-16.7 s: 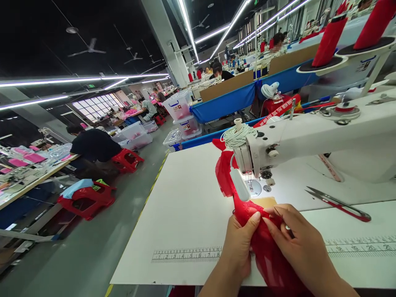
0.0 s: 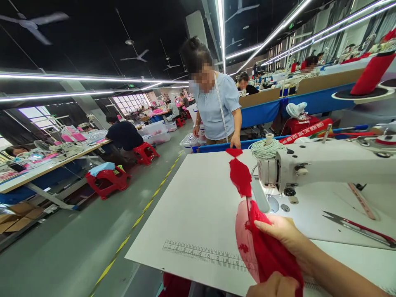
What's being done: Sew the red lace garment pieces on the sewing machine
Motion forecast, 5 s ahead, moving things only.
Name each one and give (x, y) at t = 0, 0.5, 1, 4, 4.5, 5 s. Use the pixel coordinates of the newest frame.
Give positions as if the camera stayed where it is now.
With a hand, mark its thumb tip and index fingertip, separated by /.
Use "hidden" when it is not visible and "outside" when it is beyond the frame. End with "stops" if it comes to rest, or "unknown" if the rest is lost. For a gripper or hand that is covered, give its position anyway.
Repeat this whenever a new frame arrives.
red lace garment piece: (267, 252) (270, 252) (273, 247) (284, 260) (278, 263) (282, 271)
right hand: (252, 220)/(262, 229) (262, 220)/(265, 226) (261, 230)/(270, 237) (272, 227)/(271, 230) (272, 228)/(271, 235) unknown

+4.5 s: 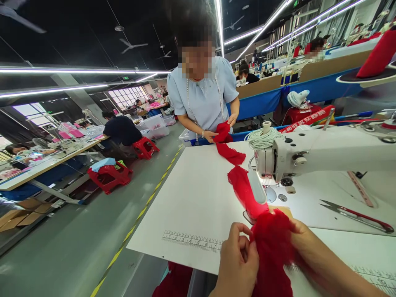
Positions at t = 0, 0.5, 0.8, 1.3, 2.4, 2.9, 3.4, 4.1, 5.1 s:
red lace garment piece: (272, 252) (276, 259) (285, 267) (286, 267) (287, 256) (286, 255) (286, 251) (282, 246) (281, 234)
left hand: (258, 238)/(251, 239) (264, 227)/(257, 233) (277, 224)/(269, 240) (268, 221)/(267, 231) (265, 216)/(264, 222) (268, 221)/(264, 223) (266, 215)/(267, 214) (246, 200)/(252, 202) (273, 213)/(269, 203)

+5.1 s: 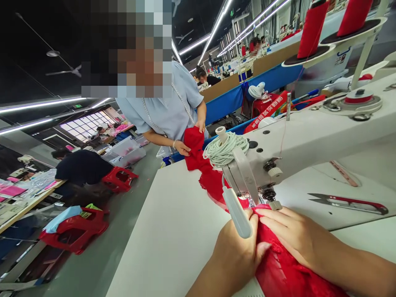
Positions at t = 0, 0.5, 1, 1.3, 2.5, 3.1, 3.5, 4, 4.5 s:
red lace garment piece: (286, 268) (283, 264) (283, 265) (284, 264) (280, 261) stops
left hand: (269, 239)/(261, 221) (275, 256)/(255, 214) (278, 252)/(257, 215) (275, 250)/(257, 215) (267, 243)/(256, 219) (260, 241)/(258, 215) (271, 254)/(257, 216) (278, 261)/(257, 220) (277, 255)/(257, 224)
right hand: (280, 231)/(257, 225) (274, 230)/(260, 224) (279, 227)/(265, 229) (277, 226)/(260, 224) (287, 237)/(265, 227) (286, 233)/(264, 225) (285, 233)/(262, 224) (281, 229)/(259, 221) (285, 232)/(263, 224)

